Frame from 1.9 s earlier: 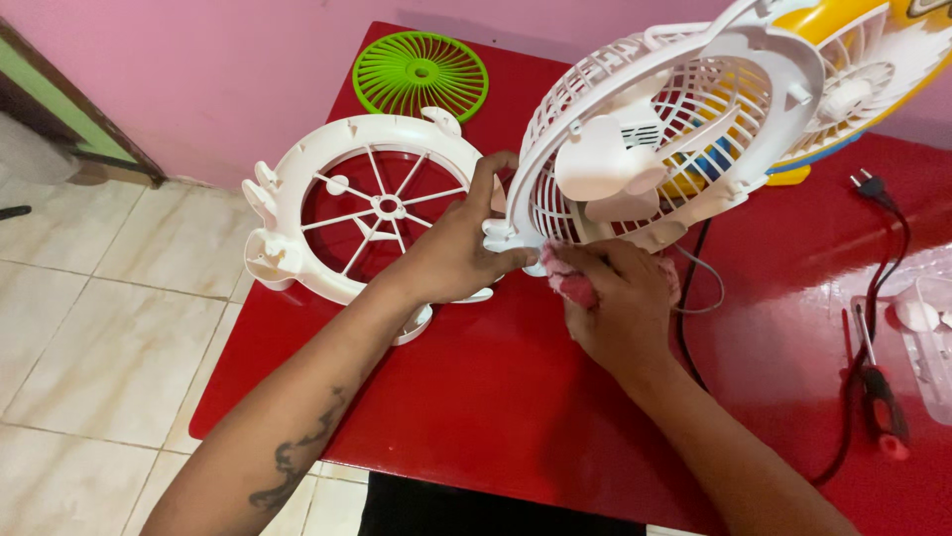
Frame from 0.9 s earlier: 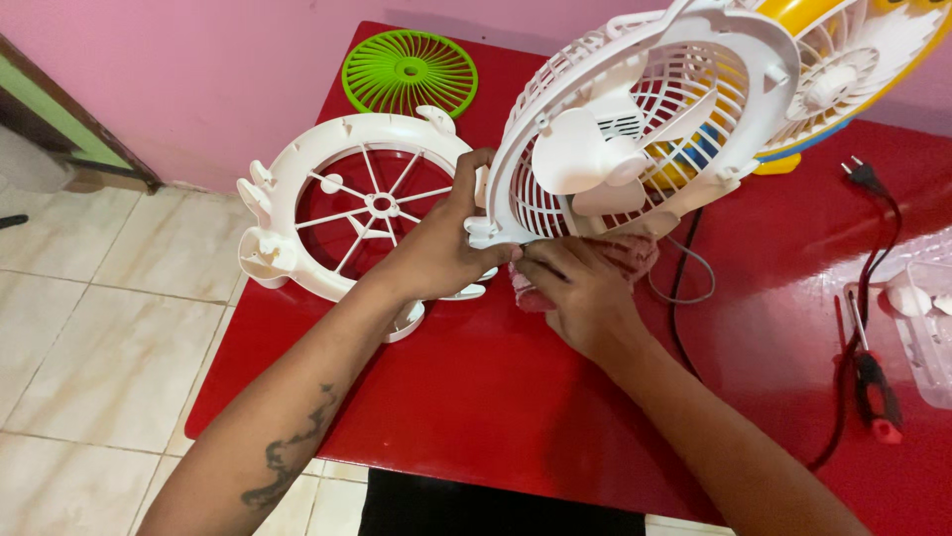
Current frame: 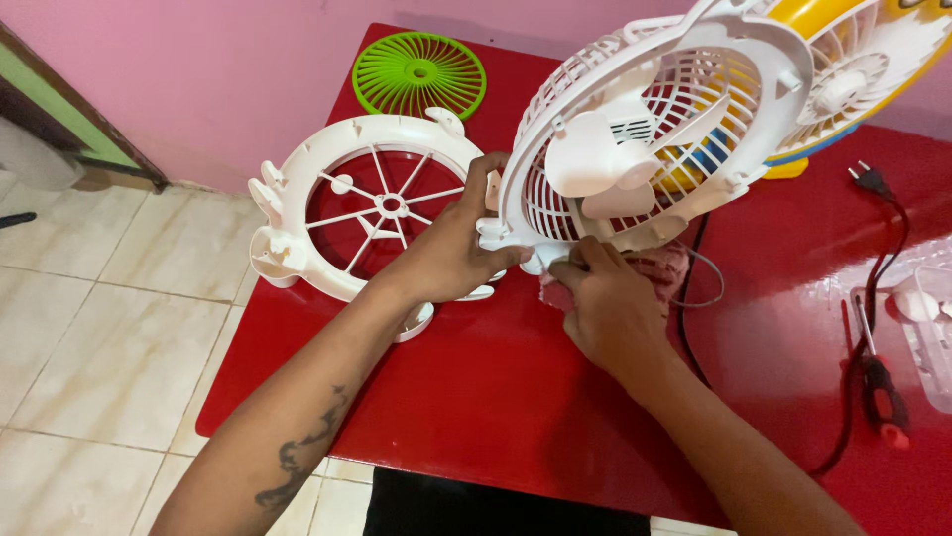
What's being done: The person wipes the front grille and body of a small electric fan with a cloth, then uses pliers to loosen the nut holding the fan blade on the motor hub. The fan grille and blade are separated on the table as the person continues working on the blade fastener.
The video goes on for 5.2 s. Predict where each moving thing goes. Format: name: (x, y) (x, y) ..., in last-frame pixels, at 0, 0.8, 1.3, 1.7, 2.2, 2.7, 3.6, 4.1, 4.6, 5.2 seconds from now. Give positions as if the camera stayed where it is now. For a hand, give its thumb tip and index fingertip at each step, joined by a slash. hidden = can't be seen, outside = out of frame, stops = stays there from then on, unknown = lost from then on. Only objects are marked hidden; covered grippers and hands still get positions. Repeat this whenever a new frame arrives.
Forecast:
white fan body with blades: (647, 138) (654, 138) (651, 141) (662, 133) (671, 121) (673, 129) (671, 143) stops
pink striped cloth: (652, 271) (592, 264) (541, 274) (559, 236) (566, 228) (564, 241) (539, 280) (536, 302) (516, 303) (519, 293)
left hand: (531, 253)/(518, 157) (530, 254)/(521, 164) (520, 237)/(530, 188) (527, 254)/(545, 202) (532, 252)/(548, 192) (533, 254)/(551, 188) (518, 255)/(543, 186) (513, 264)/(552, 187) (504, 266)/(546, 201) (503, 261)/(544, 190)
right hand: (567, 297)/(553, 271) (580, 267)/(573, 239) (543, 259)/(535, 229) (571, 193)/(584, 179) (579, 180)/(596, 166) (577, 194)/(592, 174) (545, 251)/(542, 223) (533, 284)/(539, 254) (517, 291)/(519, 253) (521, 296)/(531, 263)

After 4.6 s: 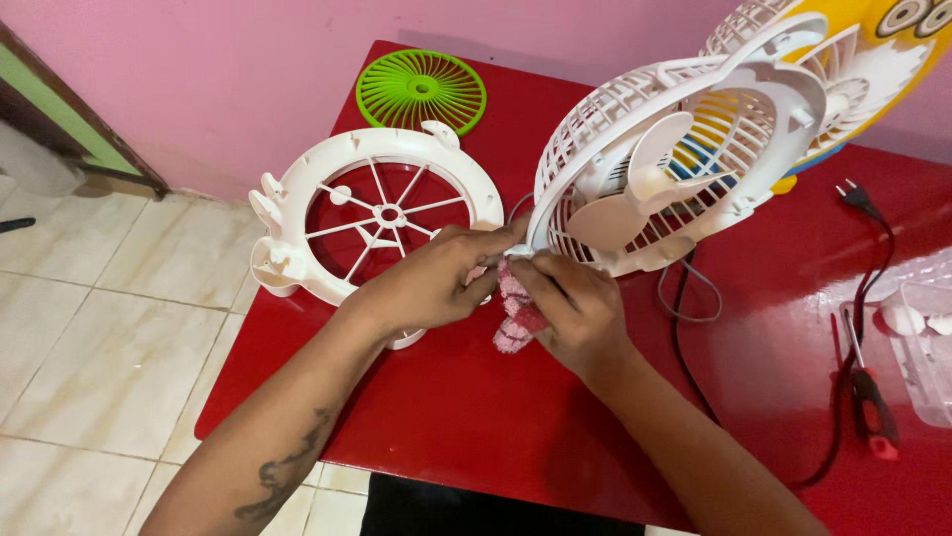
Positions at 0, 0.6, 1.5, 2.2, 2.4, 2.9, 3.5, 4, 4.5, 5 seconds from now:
white fan body with blades: (669, 156) (672, 153) (670, 152) (675, 158) (668, 153) (675, 155) (676, 152) (683, 161) (680, 173) (711, 180)
pink striped cloth: (515, 313) (517, 303) (556, 295) (707, 171) (654, 144) (637, 144) (718, 119) (717, 124) (707, 146) (719, 165)
left hand: (503, 276)/(546, 212) (502, 270)/(543, 201) (503, 267)/(540, 200) (589, 187)/(576, 76) (635, 137)/(695, 50) (598, 129)/(690, 44) (621, 150)/(714, 45) (675, 105)/(730, 53) (671, 117)/(721, 70) (728, 109)/(800, 48)
right hand: (515, 301)/(518, 263) (519, 305)/(529, 273) (558, 287)/(552, 251) (738, 136)/(760, 138) (647, 132)/(674, 101) (634, 140)/(652, 87) (732, 115)/(759, 51) (746, 131)/(779, 54) (719, 128)/(742, 111) (719, 158)/(747, 131)

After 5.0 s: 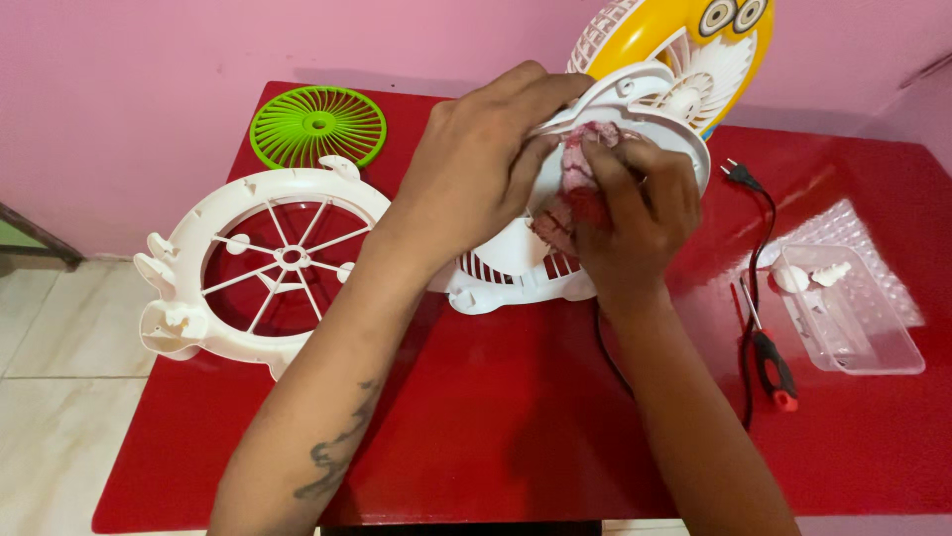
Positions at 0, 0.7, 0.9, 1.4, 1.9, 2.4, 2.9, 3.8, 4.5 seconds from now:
white fan body with blades: (558, 201) (577, 206) (580, 206) (539, 189) (529, 189) (536, 186) (533, 193) (539, 192) (547, 190)
pink striped cloth: (577, 182) (647, 199) (721, 211) (660, 222) (654, 232) (630, 286) (676, 310) (714, 311) (688, 306)
left hand: (553, 135)/(592, 75) (608, 145)/(570, 104) (590, 143)/(578, 81) (649, 184)/(680, 129) (639, 168)/(676, 137) (636, 175)/(686, 127) (602, 308)/(622, 244) (570, 294)/(607, 235) (560, 294)/(602, 239)
right hand: (577, 175)/(593, 147) (660, 168)/(676, 152) (732, 177)/(741, 178) (653, 196)/(669, 187) (657, 200)/(677, 182) (625, 281)/(626, 256) (692, 260)/(705, 259) (634, 295)/(628, 256) (603, 308)/(581, 277)

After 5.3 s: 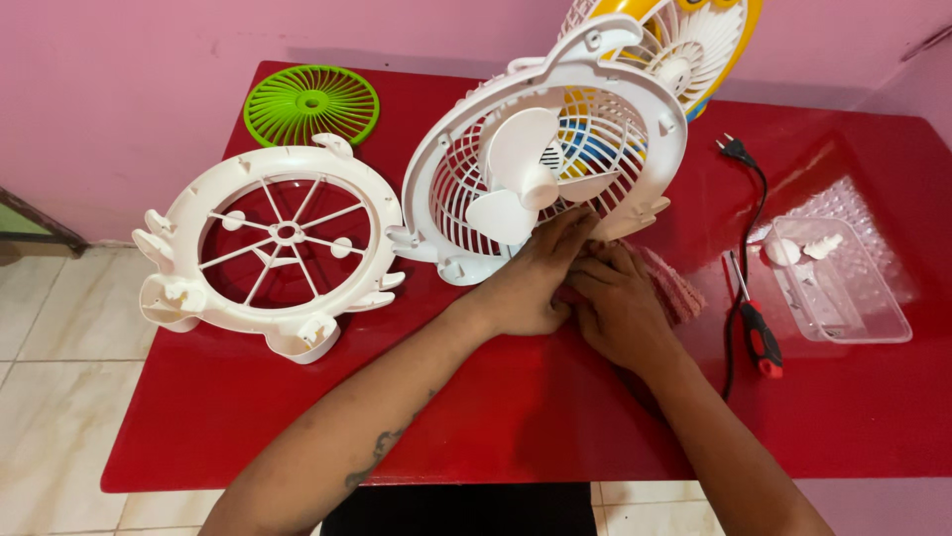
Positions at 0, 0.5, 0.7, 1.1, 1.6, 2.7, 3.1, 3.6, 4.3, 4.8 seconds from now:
white fan body with blades: (538, 164) (544, 166) (538, 164) (527, 165) (540, 170) (539, 237) (545, 241) (419, 252) (528, 258) (532, 278)
pink striped cloth: (669, 286) (671, 283) (654, 264) (700, 239) (699, 290) stops
red and black screwdriver: (756, 326) (756, 326) (756, 326) (756, 326) (756, 326) (756, 326) (756, 326) (695, 306) (643, 252) (559, 263)
left hand: (563, 304)/(593, 215) (545, 306)/(562, 234) (546, 311)/(558, 237) (544, 315)/(551, 242) (524, 252)/(485, 201) (546, 219)/(505, 235) (580, 236)/(545, 228) (666, 382)/(681, 332) (559, 278)/(595, 241) (491, 313)/(552, 279)
right hand: (579, 308)/(562, 285) (592, 309)/(567, 274) (673, 270)/(658, 249) (688, 240)/(772, 196) (622, 244)/(645, 204) (580, 247)/(590, 210) (597, 250)/(607, 226) (686, 327)/(707, 297) (656, 271)/(657, 229) (566, 274)/(562, 243)

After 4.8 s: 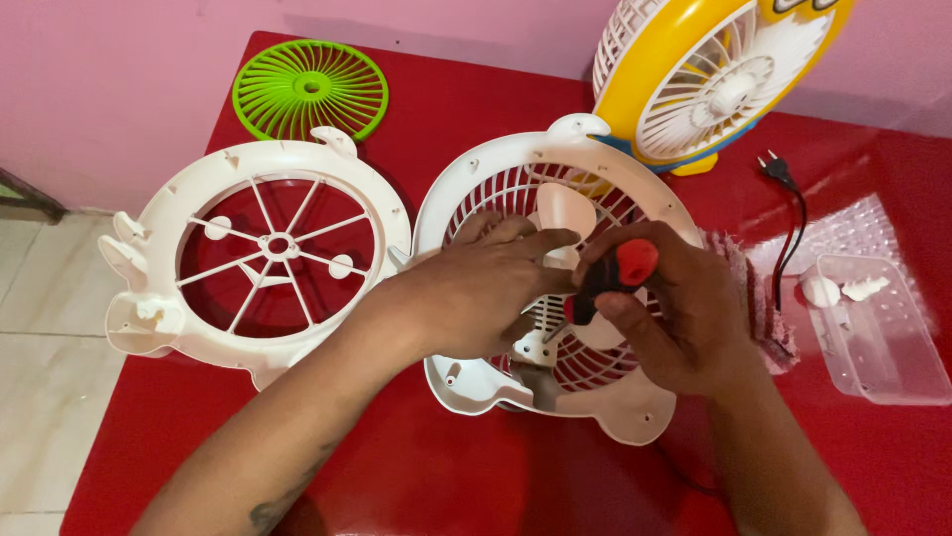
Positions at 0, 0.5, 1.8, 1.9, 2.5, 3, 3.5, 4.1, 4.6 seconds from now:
red and black screwdriver: (602, 283) (594, 254) (574, 217) (574, 215) (586, 208) (583, 221) (582, 214) (588, 228) (579, 215)
left hand: (512, 324)/(580, 289) (509, 282)/(589, 259) (568, 276)/(560, 222) (571, 274)/(580, 214) (567, 273)/(564, 234) (559, 259)/(576, 245) (572, 270)/(579, 233) (573, 271)/(563, 244) (588, 284)/(572, 224)
right hand: (604, 290)/(600, 254) (585, 264)/(594, 226) (574, 240)/(577, 182) (579, 236)/(572, 177) (576, 231)/(604, 187) (592, 239)/(596, 170) (578, 234)/(594, 186) (563, 256)/(604, 193) (570, 245)/(607, 181)

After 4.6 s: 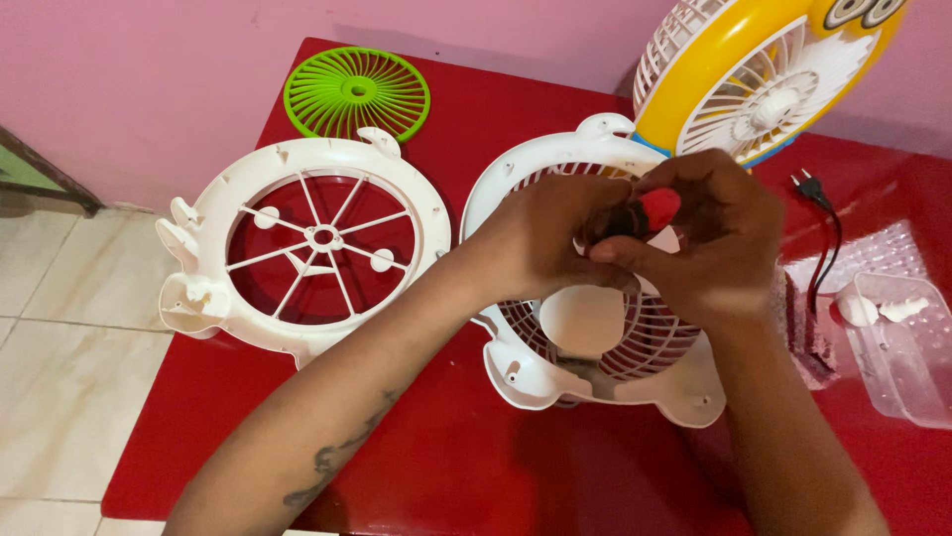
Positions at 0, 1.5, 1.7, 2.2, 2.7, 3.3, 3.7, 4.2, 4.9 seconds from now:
white fan body with blades: (592, 277) (592, 277) (592, 277) (592, 277) (592, 277) (592, 277) (592, 277) (605, 273) (618, 263)
red and black screwdriver: (628, 219) (645, 230) (634, 214) (630, 218) (622, 220) (622, 212) (628, 220) (635, 227) (640, 233)
left hand: (625, 288)/(612, 229) (608, 286)/(602, 247) (605, 282)/(601, 234) (599, 268)/(615, 225) (611, 272)/(638, 209) (608, 272)/(623, 219) (600, 274)/(606, 232) (580, 287)/(605, 220) (563, 280)/(572, 239)
right hand: (612, 249)/(654, 188) (595, 252)/(642, 168) (609, 240)/(647, 199) (615, 248)/(670, 147) (629, 232)/(629, 185) (624, 230)/(637, 192) (629, 249)/(645, 169) (644, 248)/(628, 197) (637, 264)/(611, 212)

